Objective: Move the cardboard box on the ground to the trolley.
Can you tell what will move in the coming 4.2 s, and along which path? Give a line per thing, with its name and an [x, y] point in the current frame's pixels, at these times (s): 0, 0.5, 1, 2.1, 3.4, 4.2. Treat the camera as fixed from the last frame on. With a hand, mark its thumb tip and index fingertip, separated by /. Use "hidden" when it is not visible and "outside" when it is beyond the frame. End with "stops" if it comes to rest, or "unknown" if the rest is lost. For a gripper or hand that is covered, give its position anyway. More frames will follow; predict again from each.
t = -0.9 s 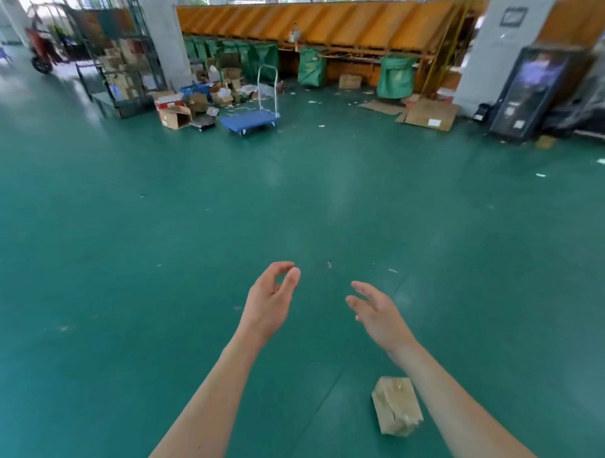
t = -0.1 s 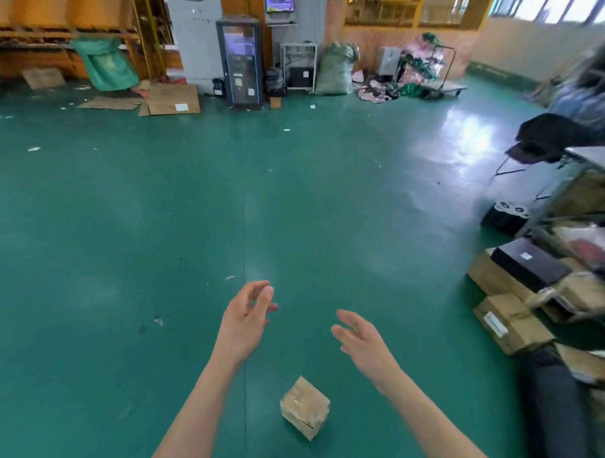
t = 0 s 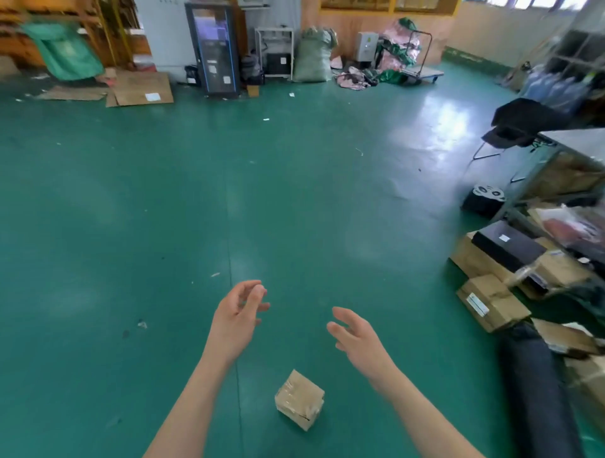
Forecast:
small brown cardboard box: [300, 399] [300, 399] [300, 399] [351, 416] outside hidden
left hand: [260, 288]/[267, 287] [318, 299]/[322, 302] [306, 327]/[308, 334] [360, 393]/[351, 384] unknown
right hand: [329, 324]/[333, 311] [359, 338]/[361, 333] [339, 358]/[336, 356] [362, 427]/[363, 428] unknown

